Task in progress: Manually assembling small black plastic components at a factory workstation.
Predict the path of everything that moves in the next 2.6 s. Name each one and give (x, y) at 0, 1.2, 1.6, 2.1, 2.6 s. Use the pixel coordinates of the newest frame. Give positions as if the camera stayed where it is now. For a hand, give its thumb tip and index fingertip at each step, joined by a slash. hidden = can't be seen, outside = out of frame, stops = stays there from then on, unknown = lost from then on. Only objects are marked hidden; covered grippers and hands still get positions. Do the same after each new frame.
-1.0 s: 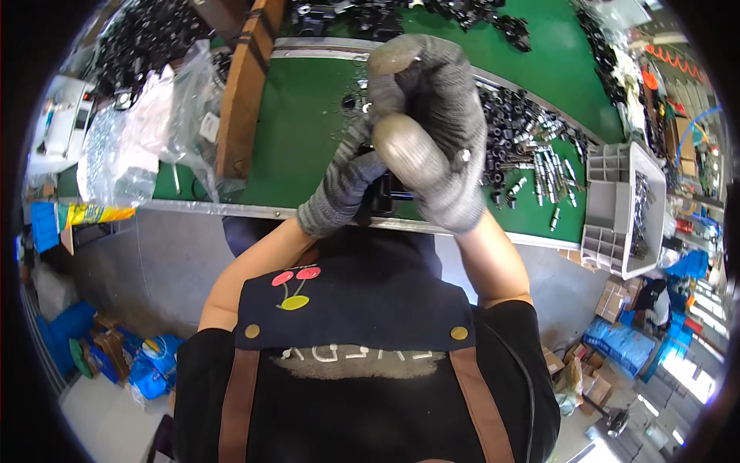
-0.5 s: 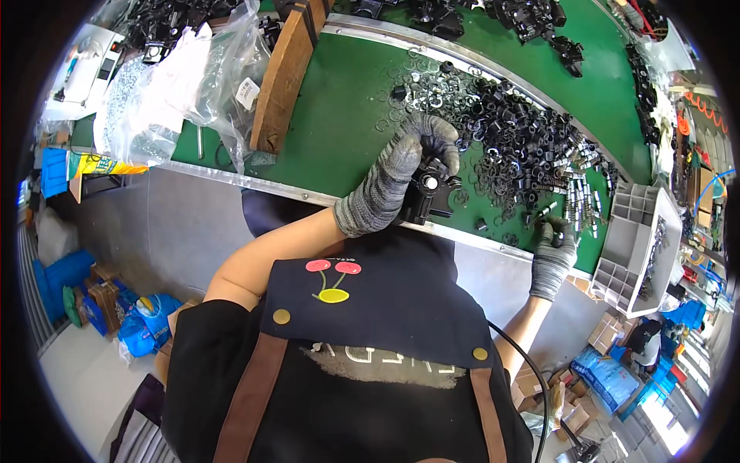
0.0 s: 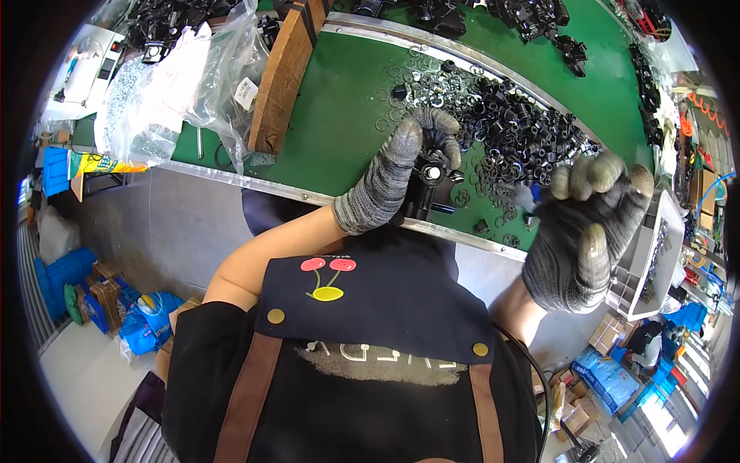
black plastic assembly with metal pin: (429, 185) (441, 185) (427, 177) (448, 189) (450, 194)
small hand tool with blue collar: (535, 194) (442, 151) (477, 151) (444, 160) (448, 171)
left hand: (415, 120)/(459, 130) (437, 107)/(469, 123) (419, 98)/(467, 124) (437, 112)/(473, 133) (454, 127)/(477, 140)
right hand: (611, 257)/(640, 149) (564, 229)/(537, 101) (581, 286)/(619, 106) (513, 249)/(546, 105) (524, 251)/(549, 166)

